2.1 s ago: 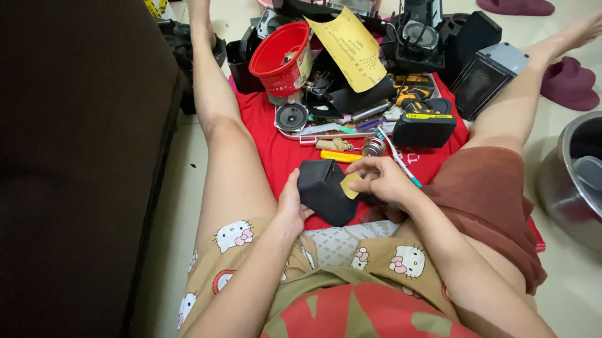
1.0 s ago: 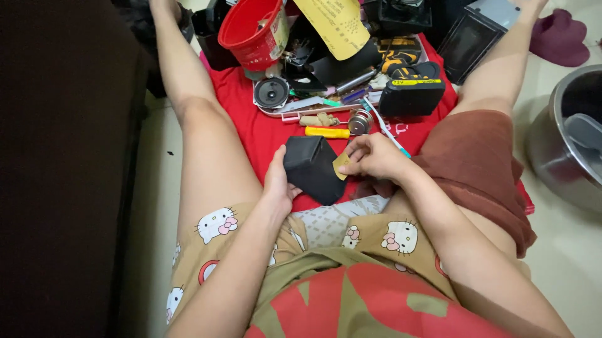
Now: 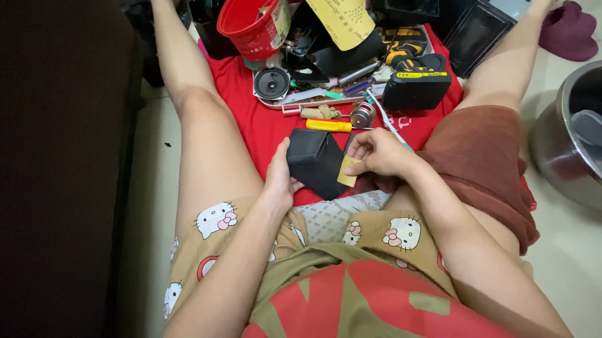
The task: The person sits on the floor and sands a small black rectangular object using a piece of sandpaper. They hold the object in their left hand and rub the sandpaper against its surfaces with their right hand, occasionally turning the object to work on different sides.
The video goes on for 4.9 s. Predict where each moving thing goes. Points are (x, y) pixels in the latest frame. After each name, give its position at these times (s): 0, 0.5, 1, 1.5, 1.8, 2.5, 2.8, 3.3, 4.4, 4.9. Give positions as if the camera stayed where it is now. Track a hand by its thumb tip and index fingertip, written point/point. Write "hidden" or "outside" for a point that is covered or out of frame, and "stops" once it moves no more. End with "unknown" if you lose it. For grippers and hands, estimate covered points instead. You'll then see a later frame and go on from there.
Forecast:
small yellow sandpaper piece: (348, 171) (348, 174) (350, 165) (350, 161) (347, 171) (340, 151) (340, 143) (339, 146) (346, 153) (347, 152)
right hand: (350, 177)/(350, 159) (351, 181)/(353, 163) (353, 170)/(357, 154) (351, 167)/(357, 151) (349, 177)/(352, 161) (346, 151)/(353, 135) (346, 144)/(355, 131) (342, 155)/(348, 142) (349, 160)/(350, 147) (350, 158)/(351, 145)

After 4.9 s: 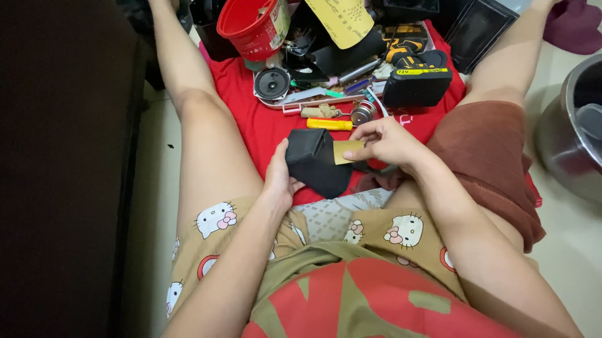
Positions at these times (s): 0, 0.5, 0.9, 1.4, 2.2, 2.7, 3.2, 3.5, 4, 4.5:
small yellow sandpaper piece: (347, 152) (340, 153) (344, 172) (343, 148) (348, 153) (347, 162) (353, 159) (349, 166) (343, 151) (351, 158)
right hand: (350, 158)/(351, 145) (342, 159)/(343, 145) (348, 182)/(347, 168) (342, 154)/(346, 141) (349, 159)/(351, 146) (347, 169)/(348, 156) (353, 164)/(356, 152) (350, 171)/(351, 157) (345, 159)/(346, 144) (356, 164)/(355, 148)

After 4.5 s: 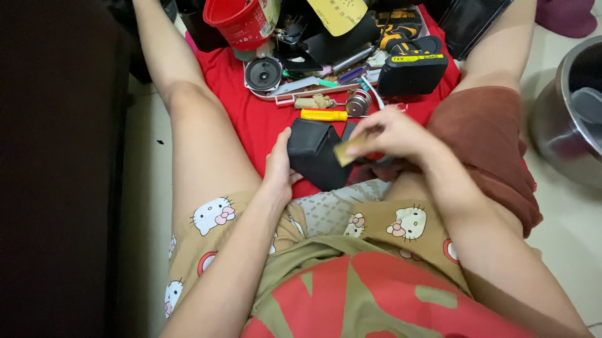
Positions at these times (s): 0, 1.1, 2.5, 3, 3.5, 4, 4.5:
black rectangular plastic casing: (318, 154) (357, 172) (340, 163) (338, 164) (340, 164) (340, 161) (341, 166)
small yellow sandpaper piece: (348, 150) (362, 131) (352, 149) (349, 144) (351, 138) (351, 131) (348, 134)
left hand: (290, 123)/(289, 145) (360, 144)/(352, 162) (308, 121)/(322, 152) (305, 120)/(322, 153) (311, 122)/(330, 150) (358, 166)/(349, 155) (360, 172)/(351, 160)
right hand: (353, 156)/(351, 140) (358, 125)/(361, 127) (341, 145)/(337, 134) (341, 135)/(336, 135) (342, 128)/(334, 132) (341, 121)/(337, 130) (331, 135)/(327, 121)

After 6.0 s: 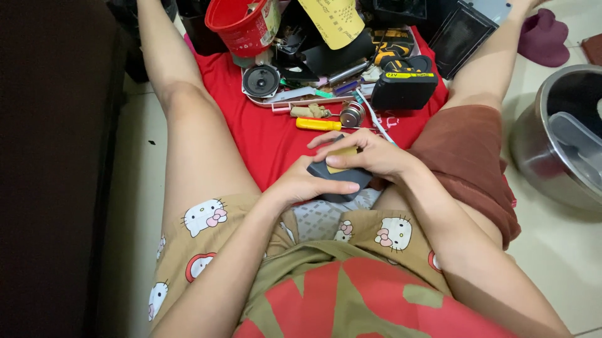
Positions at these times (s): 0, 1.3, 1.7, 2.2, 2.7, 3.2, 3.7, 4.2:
black rectangular plastic casing: (339, 175) (337, 168) (332, 174) (331, 155) (309, 131) (311, 153) (315, 167) (306, 151)
small yellow sandpaper piece: (341, 159) (348, 126) (333, 136) (333, 121) (350, 115) (343, 130) (324, 147) (333, 131)
left hand: (355, 191)/(349, 174) (336, 146)/(338, 156) (335, 151)/(334, 154) (334, 153)/(326, 131) (263, 105)/(285, 111) (270, 121)/(287, 135) (282, 128)/(294, 149) (262, 123)/(281, 140)
right hand: (328, 165)/(319, 158) (335, 118)/(333, 114) (317, 134)/(313, 128) (336, 117)/(331, 117) (341, 107)/(339, 100) (327, 126)/(330, 115) (315, 144)/(313, 135) (329, 123)/(326, 116)

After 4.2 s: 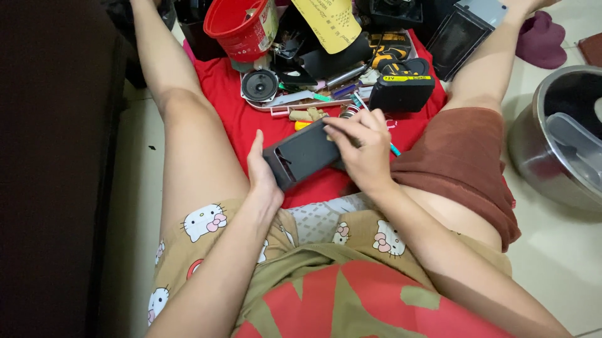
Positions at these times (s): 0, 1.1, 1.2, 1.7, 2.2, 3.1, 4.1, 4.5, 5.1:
small yellow sandpaper piece: (330, 134) (305, 200) (300, 209) (340, 132) (337, 132) (329, 131) (293, 163) stops
left hand: (260, 126)/(279, 143) (274, 135)/(281, 154) (274, 133)/(281, 151) (264, 131)/(279, 145) (265, 135)/(280, 147) (260, 133)/(276, 146) stops
right hand: (326, 127)/(323, 119) (277, 192)/(270, 189) (272, 194)/(261, 196) (333, 120)/(329, 115) (292, 156)/(280, 139) (330, 123)/(324, 111) (290, 153)/(281, 134) stops

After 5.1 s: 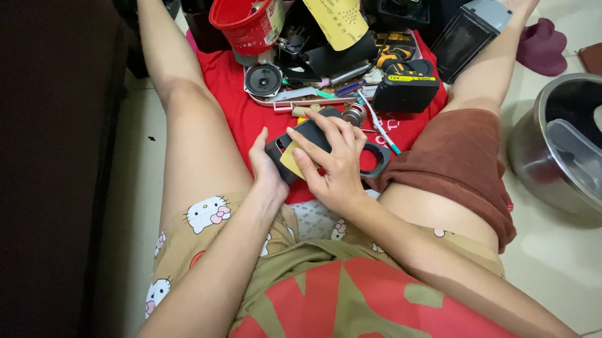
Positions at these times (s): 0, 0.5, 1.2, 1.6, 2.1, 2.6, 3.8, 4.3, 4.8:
black rectangular plastic casing: (304, 146) (306, 144) (306, 144) (306, 144) (305, 152) (301, 153) (301, 143) (303, 142) (320, 150)
small yellow sandpaper piece: (295, 160) (338, 125) (345, 122) (345, 122) (331, 131) (313, 142) (347, 127) (352, 125) (368, 114)
left hand: (264, 126)/(284, 139) (264, 127)/(286, 139) (264, 126)/(284, 135) (265, 124)/(283, 135) (268, 124)/(287, 137) (266, 127)/(285, 138) (257, 127)/(276, 137) (260, 126)/(279, 135) (274, 125)/(296, 136)
right hand: (293, 149)/(284, 129) (339, 114)/(334, 95) (346, 111)/(341, 97) (346, 112)/(338, 103) (332, 121)/(324, 102) (306, 140)/(299, 122) (336, 119)/(348, 121) (343, 112)/(344, 119) (362, 104)/(361, 111)

